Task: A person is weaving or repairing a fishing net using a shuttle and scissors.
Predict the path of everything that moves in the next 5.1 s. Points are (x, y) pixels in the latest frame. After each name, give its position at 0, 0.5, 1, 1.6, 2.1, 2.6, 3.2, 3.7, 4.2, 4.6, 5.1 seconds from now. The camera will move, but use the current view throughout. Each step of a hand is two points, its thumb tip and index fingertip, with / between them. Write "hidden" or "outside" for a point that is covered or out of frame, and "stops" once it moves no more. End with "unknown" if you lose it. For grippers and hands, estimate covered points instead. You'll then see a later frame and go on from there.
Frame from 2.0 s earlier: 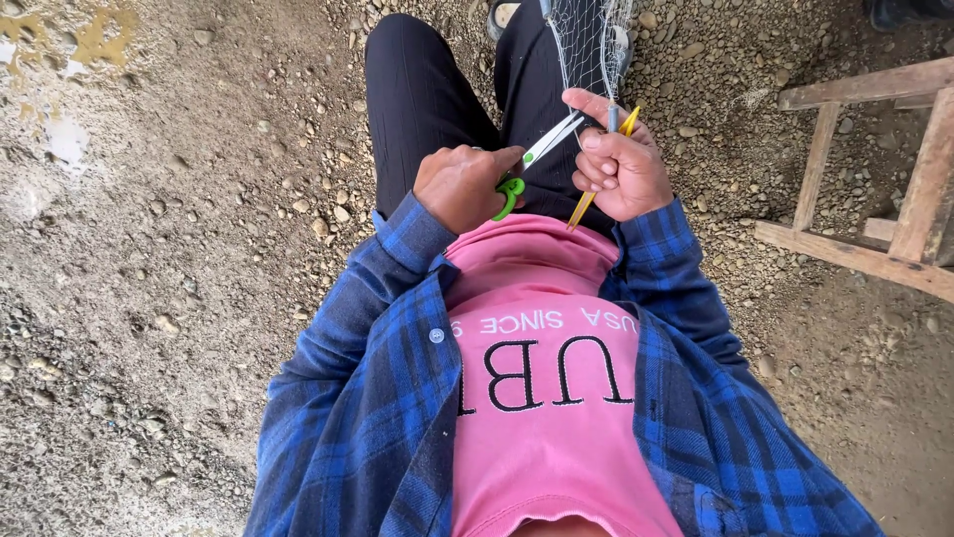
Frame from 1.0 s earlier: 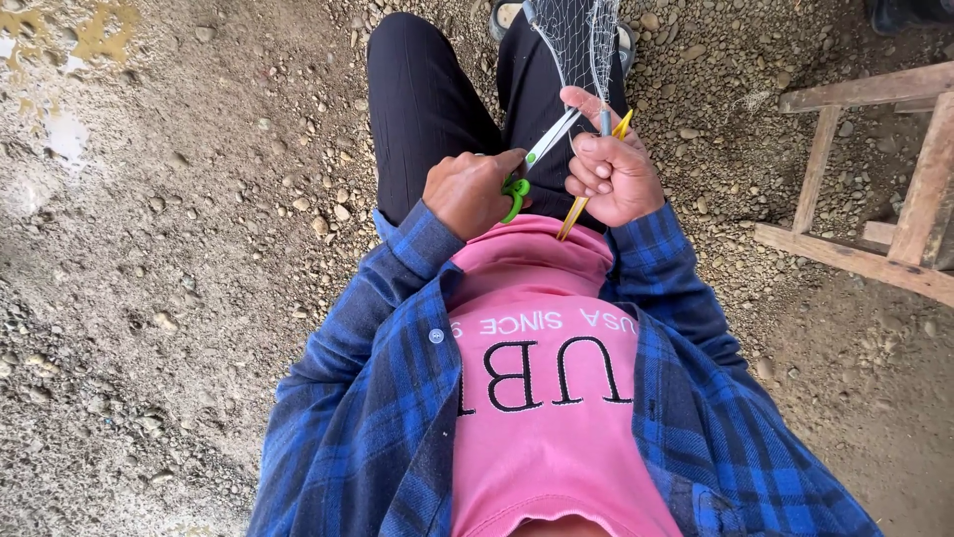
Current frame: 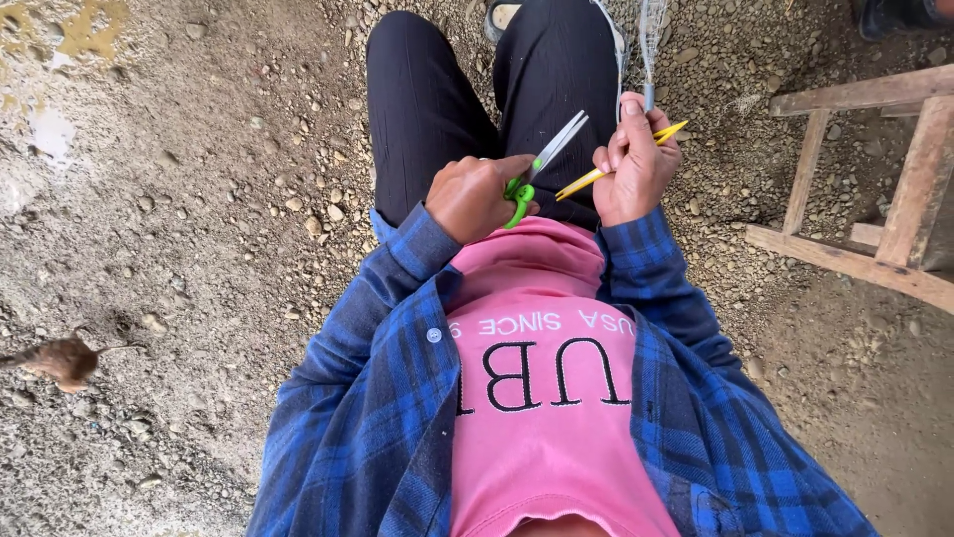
green-handled scissors: (537, 164) (535, 164) (479, 95) (380, 21) (342, 92) (326, 168) (258, 76) (218, 156) (269, 33) outside (431, 66)
yellow netting shuttle: (622, 161) (619, 160) (596, 172) (626, 82) (708, 96) (712, 129) (645, 190) outside (708, 113) (645, 92) (687, 80)
white fishing net with weights: (635, 45) (615, 41) (581, 54) outside (572, 0) outside (553, 18) outside (538, 3) (527, 9) outside
left hand: (532, 208)/(532, 167) (528, 207)/(525, 173) (513, 108)/(516, 84) (416, 27)/outside (397, 41)/(323, 29) (403, 141)/(358, 114) (372, 54)/(306, 26) (264, 133)/(204, 86) (345, 37)/(308, 15) outside (476, 63)/(462, 25)
right hand: (631, 103)/(629, 105) (611, 108)/(614, 109) (571, 128)/(562, 126) (657, 2)/outside (715, 24)/(702, 18) (695, 79)/(682, 99) (652, 97)/(572, 106) outside (739, 36)/(724, 33) (643, 22)/(634, 29) (655, 34)/(669, 14)

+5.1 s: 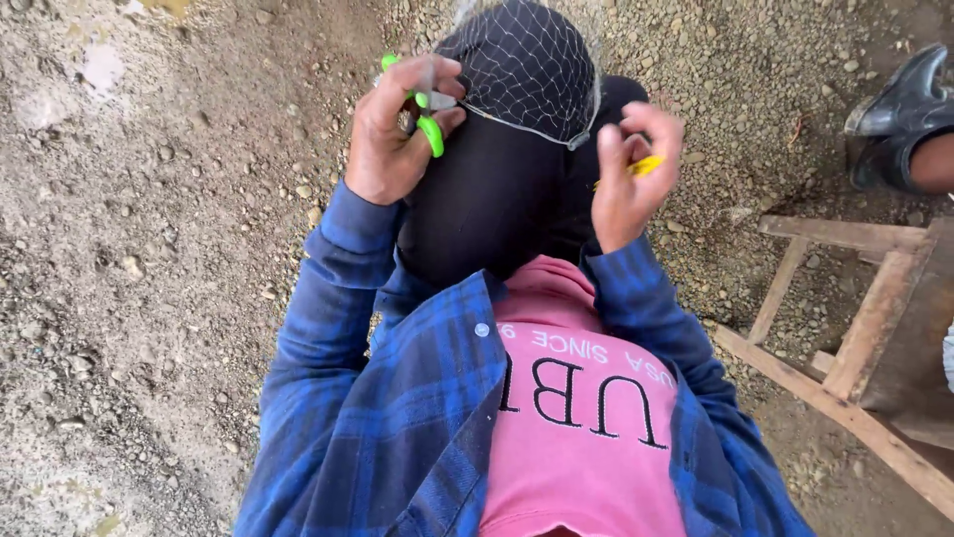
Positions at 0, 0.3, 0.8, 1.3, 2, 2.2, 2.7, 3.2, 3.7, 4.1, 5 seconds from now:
green-handled scissors: (420, 101) (424, 93) (459, 181) (441, 196) (479, 214) (463, 207) (471, 203) (476, 187) (479, 185) (484, 183) (489, 181)
yellow netting shuttle: (634, 170) (575, 198) (578, 192) (575, 183) (616, 214) (578, 167) (570, 157) (580, 160) (591, 158) stops
left hand: (461, 109)/(449, 77) (467, 129)/(438, 49) (465, 219)/(438, 152) (464, 235)/(430, 176) (462, 250)/(479, 192) (466, 255)/(466, 198) (453, 248)/(467, 209) (450, 227)/(475, 186) (462, 237)/(485, 208) (465, 235)/(490, 204) (469, 230)/(496, 201)
right hand: (613, 127)/(628, 114) (555, 158)/(553, 156) (535, 150)/(535, 148) (541, 129)/(535, 123) (554, 171)/(558, 167) (546, 124)/(540, 118) (548, 122)/(546, 132) (552, 129)/(550, 140) stops

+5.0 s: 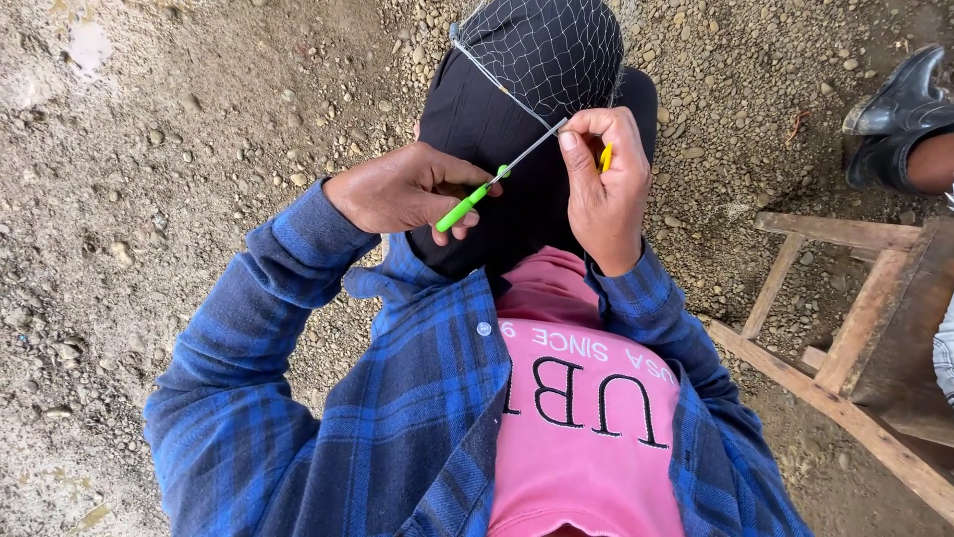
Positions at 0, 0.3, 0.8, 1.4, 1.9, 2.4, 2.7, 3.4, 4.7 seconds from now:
green-handled scissors: (499, 175) (472, 195) (479, 191) (502, 182) (500, 188) (477, 196) (500, 199) (516, 186) (474, 144)
yellow netting shuttle: (607, 158) (631, 180) (613, 161) (611, 177) (635, 182) (622, 162) (634, 168) (628, 182) (612, 211)
left hand: (479, 225)/(505, 195) (453, 251)/(481, 215) (458, 233)/(486, 209) (487, 233)/(502, 214) (467, 234)/(494, 206) (458, 246)/(491, 212) (484, 245)/(501, 236) (495, 238)/(511, 224) (461, 206)/(488, 171)
right hand: (573, 126)/(567, 136) (564, 153)/(587, 155) (579, 113)/(579, 114) (571, 131)/(570, 135) (579, 140)/(598, 146) (592, 113)/(588, 117) (587, 125)/(588, 128) (586, 132)/(588, 136) (621, 148)/(597, 172)

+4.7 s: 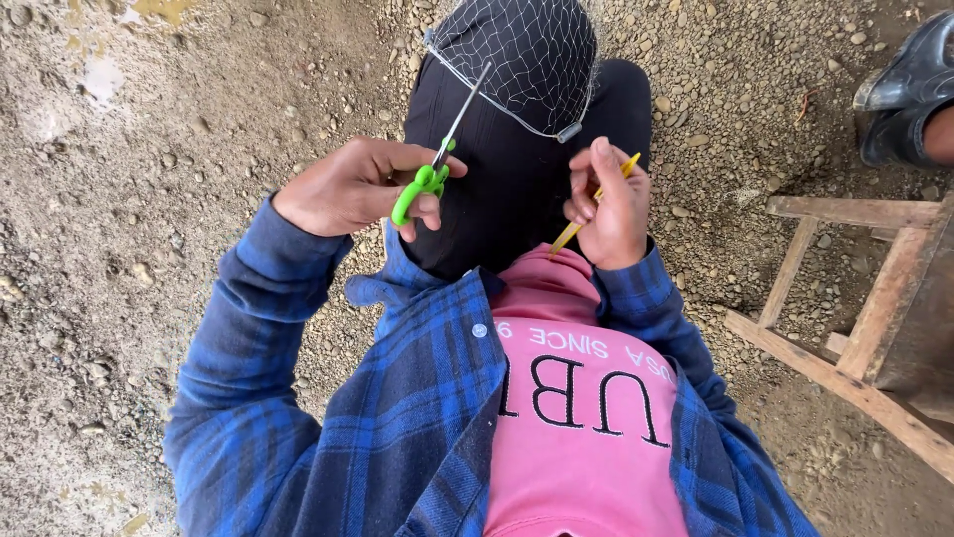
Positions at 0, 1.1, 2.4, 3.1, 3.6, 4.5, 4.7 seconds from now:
green-handled scissors: (446, 146) (491, 153) (482, 172) (484, 170) (483, 178) (480, 171) (473, 177)
yellow netting shuttle: (595, 204) (574, 200) (586, 171) (589, 170) (590, 171) (618, 143) (580, 168)
left hand: (436, 208)/(463, 172) (500, 220)/(507, 159) (451, 207)/(453, 165) (451, 206)/(458, 173) (445, 216)/(464, 195) (442, 204)/(454, 181) (440, 205)/(438, 187)
right hand: (599, 140)/(577, 166) (583, 135)/(578, 122) (565, 121)/(585, 113) (564, 121)/(579, 115) (570, 120)/(580, 118) (547, 112)/(544, 123) (553, 113)/(556, 127)

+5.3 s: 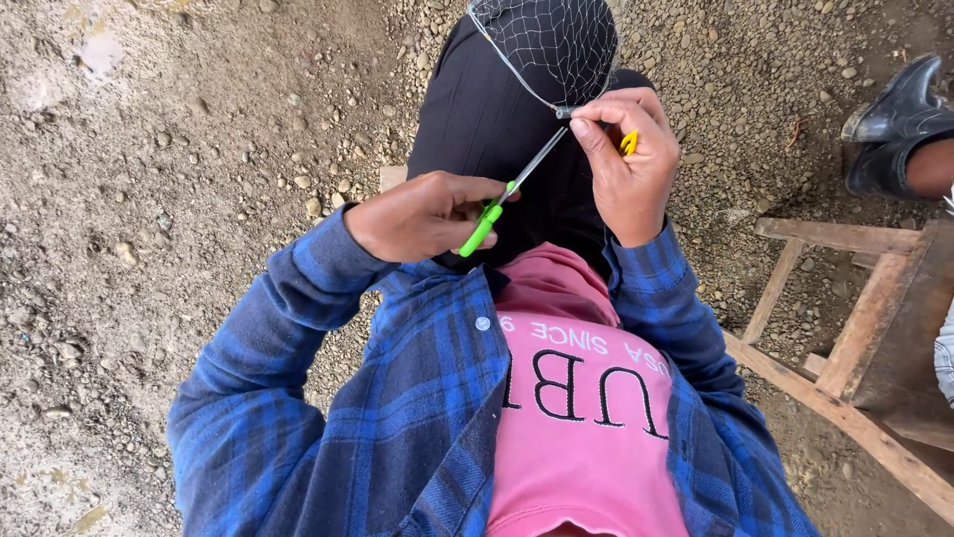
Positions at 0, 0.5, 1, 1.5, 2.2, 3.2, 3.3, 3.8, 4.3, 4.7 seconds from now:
green-handled scissors: (510, 188) (522, 172) (524, 167) (506, 175) hidden hidden hidden hidden hidden hidden
yellow netting shuttle: (629, 143) (632, 142) (628, 143) (627, 141) (599, 159) (625, 159) (638, 156) (615, 162) (628, 143) (580, 193)
left hand: (500, 236)/(521, 215) (509, 214)/(531, 196) (510, 212)/(534, 194) (486, 221)/(520, 187) (399, 227)/(398, 220) (453, 24)/(481, 9) (469, 23)/(472, 34) (441, 117)/(470, 78) (597, 164)/(588, 148) (561, 206)/(583, 181)
right hand: (576, 111)/(579, 115) (581, 109)/(584, 115) (581, 110)/(584, 116) (576, 110)/(579, 118) (571, 97)/(580, 128) (616, 115)/(629, 124) (633, 111)/(647, 121) (634, 95)/(641, 111) (642, 81)/(643, 100) (646, 92)/(643, 96)

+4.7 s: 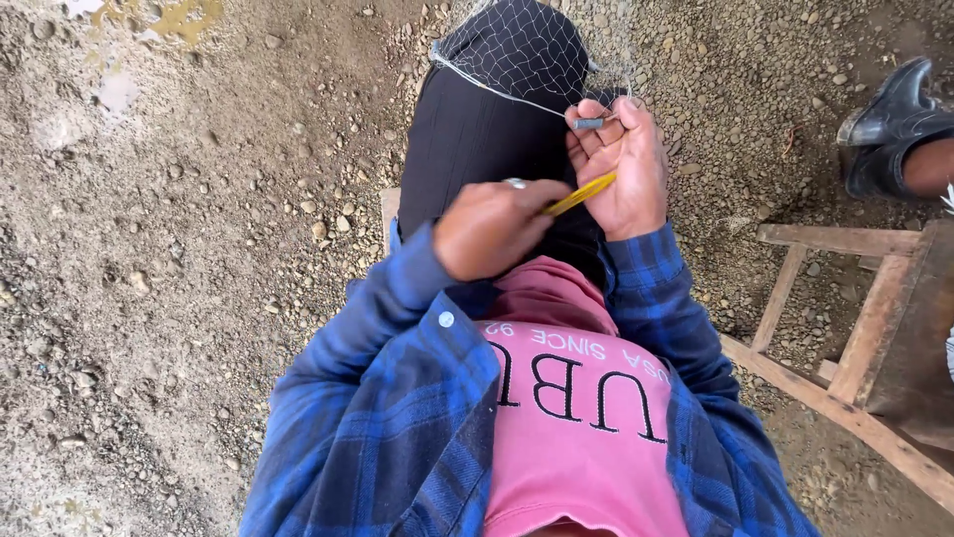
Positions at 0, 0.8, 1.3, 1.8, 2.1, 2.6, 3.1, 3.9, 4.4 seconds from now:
yellow netting shuttle: (563, 204) (448, 158) (470, 154) (482, 155) (491, 152) (546, 146) (677, 293) (747, 320) (772, 353)
white fishing net with weights: (529, 54) (522, 77) (529, 74) (534, 74) (536, 72) (525, 73) (526, 75) (530, 66) (537, 69)
left hand: (546, 218)/(566, 193) (454, 131)/(471, 128) (511, 190)/(488, 111) (485, 156)/(488, 148) (492, 156)/(498, 143) (531, 162)/(551, 140) (683, 287)/(698, 304) (752, 317)/(776, 331) (783, 357)/(799, 372)
right hand: (621, 106)/(619, 110) (615, 126)/(596, 94) (574, 140)/(567, 127) (563, 147)/(555, 138) (565, 153)/(556, 144) (555, 150)/(548, 138) (553, 151)/(540, 137) (547, 126)/(547, 119) (550, 129)/(551, 119)

